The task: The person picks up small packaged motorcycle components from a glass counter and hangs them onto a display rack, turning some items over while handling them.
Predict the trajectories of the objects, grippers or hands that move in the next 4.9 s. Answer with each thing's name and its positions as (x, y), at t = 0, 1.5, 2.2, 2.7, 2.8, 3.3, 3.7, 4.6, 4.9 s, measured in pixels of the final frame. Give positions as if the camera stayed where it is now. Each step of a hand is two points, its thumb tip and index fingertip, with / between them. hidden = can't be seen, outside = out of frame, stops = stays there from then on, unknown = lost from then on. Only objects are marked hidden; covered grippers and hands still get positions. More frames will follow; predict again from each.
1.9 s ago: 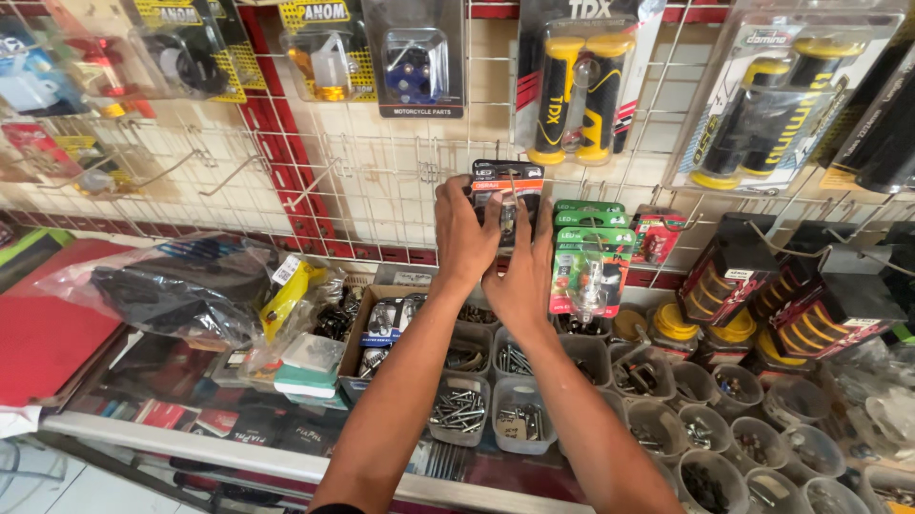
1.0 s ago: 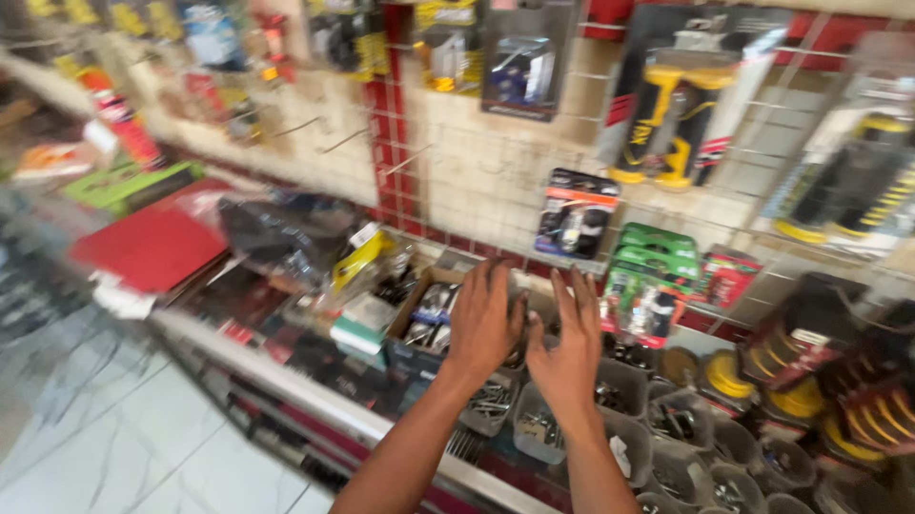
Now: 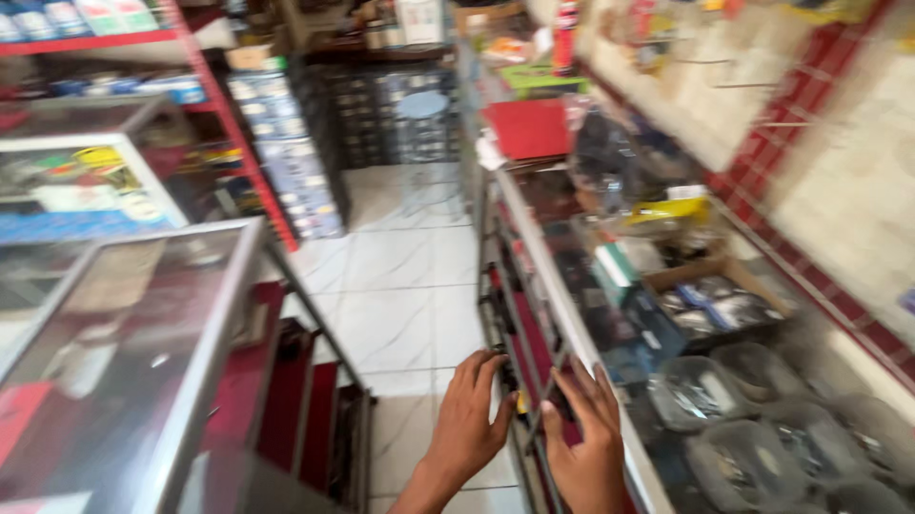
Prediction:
left hand: (513, 398)/(501, 356) outside outside outside outside outside outside outside outside
right hand: (547, 404)/(556, 371) outside outside outside outside outside outside outside outside

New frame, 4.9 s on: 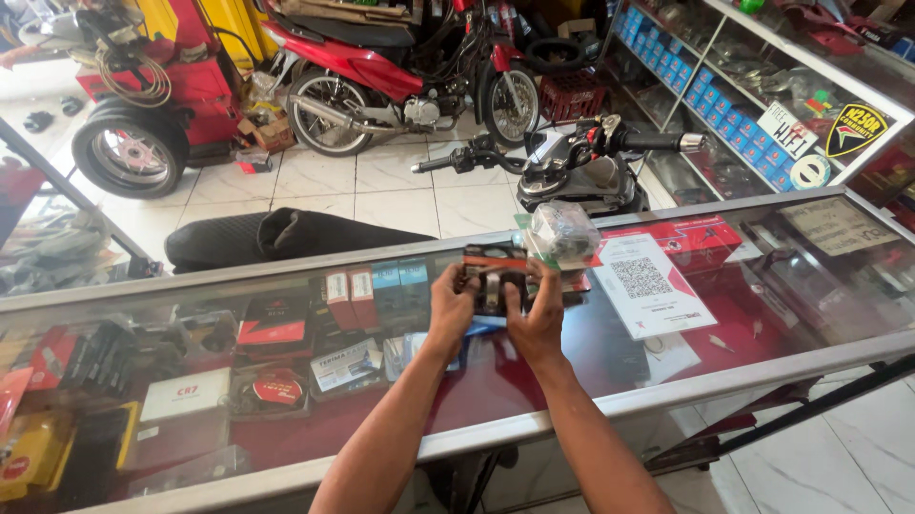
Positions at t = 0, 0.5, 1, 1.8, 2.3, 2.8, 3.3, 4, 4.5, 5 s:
black and orange LED bulb pack: (497, 280) (531, 319) (628, 405) outside outside outside hidden hidden hidden hidden
left hand: (479, 278)/(480, 269) (530, 293)/(525, 296) (633, 386)/(628, 377) outside outside outside unknown
right hand: (511, 285)/(532, 262) (543, 327)/(553, 309) (640, 408)/(639, 397) outside outside outside unknown

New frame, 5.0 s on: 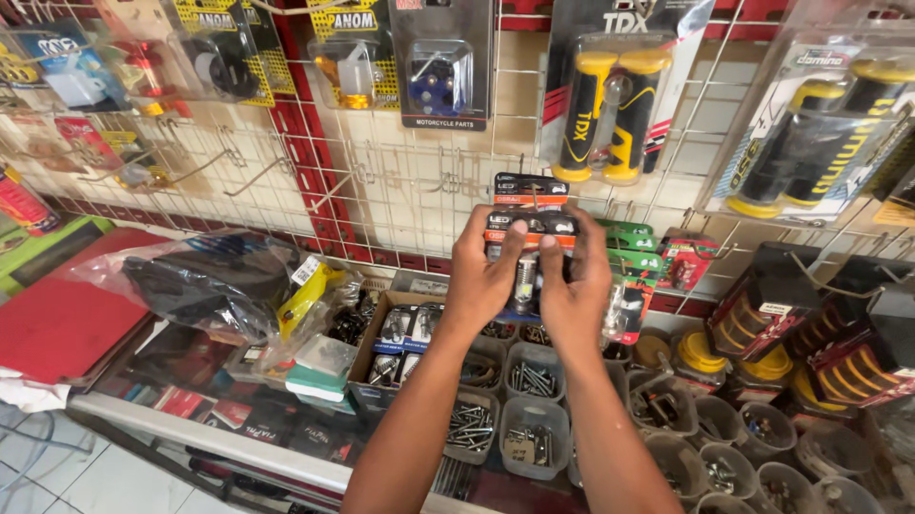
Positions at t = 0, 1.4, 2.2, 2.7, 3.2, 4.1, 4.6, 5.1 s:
black and orange LED bulb pack: (529, 263) (532, 220) (531, 230) (529, 229) (553, 221) (553, 221) hidden hidden
left hand: (523, 223)/(517, 216) (516, 199)/(497, 192) (507, 224)/(482, 211) (511, 234)/(486, 217) (496, 278)/(472, 258) outside outside outside
right hand: (548, 233)/(569, 201) (521, 244)/(540, 192) (509, 282)/(541, 226) (514, 303)/(539, 242) (505, 334)/(526, 284) outside/(439, 498) outside outside

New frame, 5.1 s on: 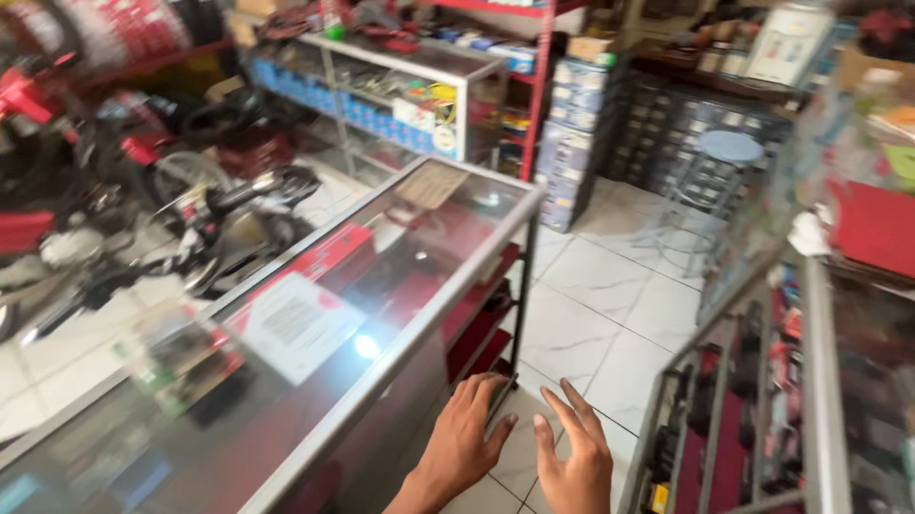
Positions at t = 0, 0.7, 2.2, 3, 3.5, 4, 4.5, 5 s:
green, white and red blister pack marked HP: (179, 350) (179, 350) (176, 393) (205, 439) (224, 434) (256, 408) (333, 414) (417, 389)
left hand: (512, 421)/(502, 382) (351, 457)/(330, 421) (171, 409)/(144, 414) (225, 500)/(221, 476) (259, 480)/(242, 463) (272, 463)/(259, 440) (329, 449)/(315, 420) (409, 414)/(399, 387)
right hand: (538, 420)/(544, 391) (380, 456)/(384, 423) (200, 396)/(198, 360) (203, 422)/(211, 350) (191, 414)/(196, 376) (251, 404)/(289, 323) (330, 436)/(358, 366) (414, 418)/(455, 354)

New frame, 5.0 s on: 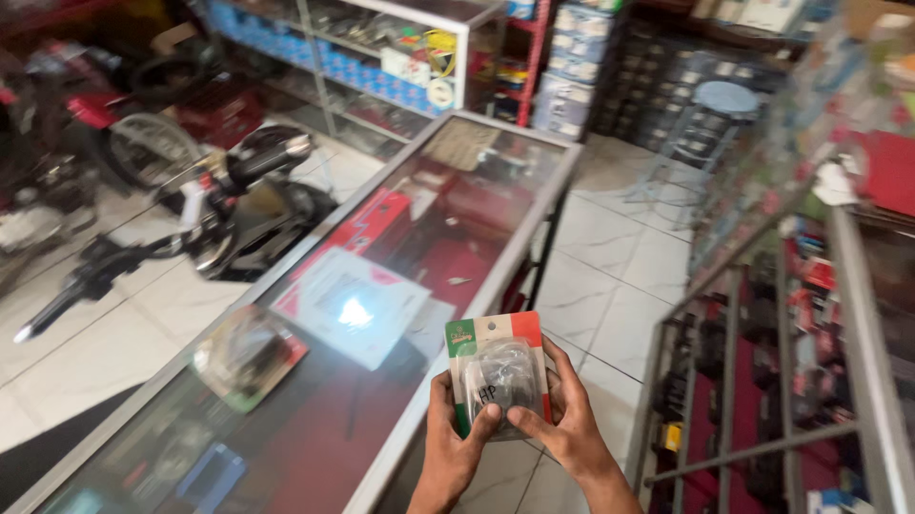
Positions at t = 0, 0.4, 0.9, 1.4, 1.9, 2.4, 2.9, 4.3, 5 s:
green, white and red blister pack marked HP: (499, 377) (604, 366) (736, 385) (883, 442) outside outside outside outside outside
left hand: (496, 405)/(470, 373) (614, 400)/(580, 338) (714, 346)/(724, 334) (904, 398)/(888, 387) outside outside outside outside outside
right hand: (511, 411)/(534, 336) (632, 404)/(677, 322) (818, 413)/(849, 351) outside outside outside outside outside outside

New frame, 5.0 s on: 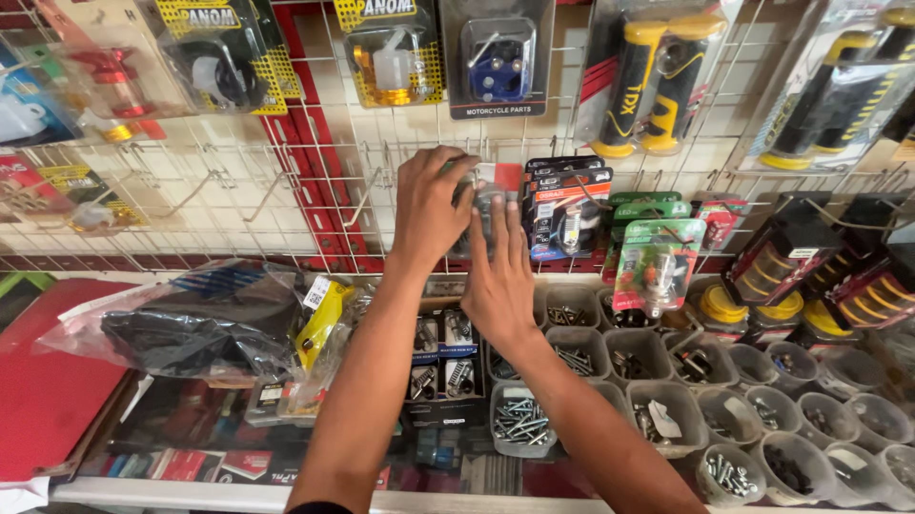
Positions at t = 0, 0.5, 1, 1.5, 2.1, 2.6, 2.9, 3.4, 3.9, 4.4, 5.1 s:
left hand: (475, 185)/(478, 159) (467, 177)/(481, 162) (470, 175)/(480, 163) (470, 181)/(479, 170) (466, 192)/(473, 170) (488, 300)/(484, 261) (516, 373)/(508, 333) outside/(497, 505) outside outside unknown
right hand: (485, 267)/(479, 208) (487, 266)/(481, 202) (490, 259)/(481, 201) (488, 263)/(483, 201) (487, 264)/(485, 205) (510, 333)/(518, 272) (542, 393)/(535, 334) outside/(511, 480) outside outside unknown

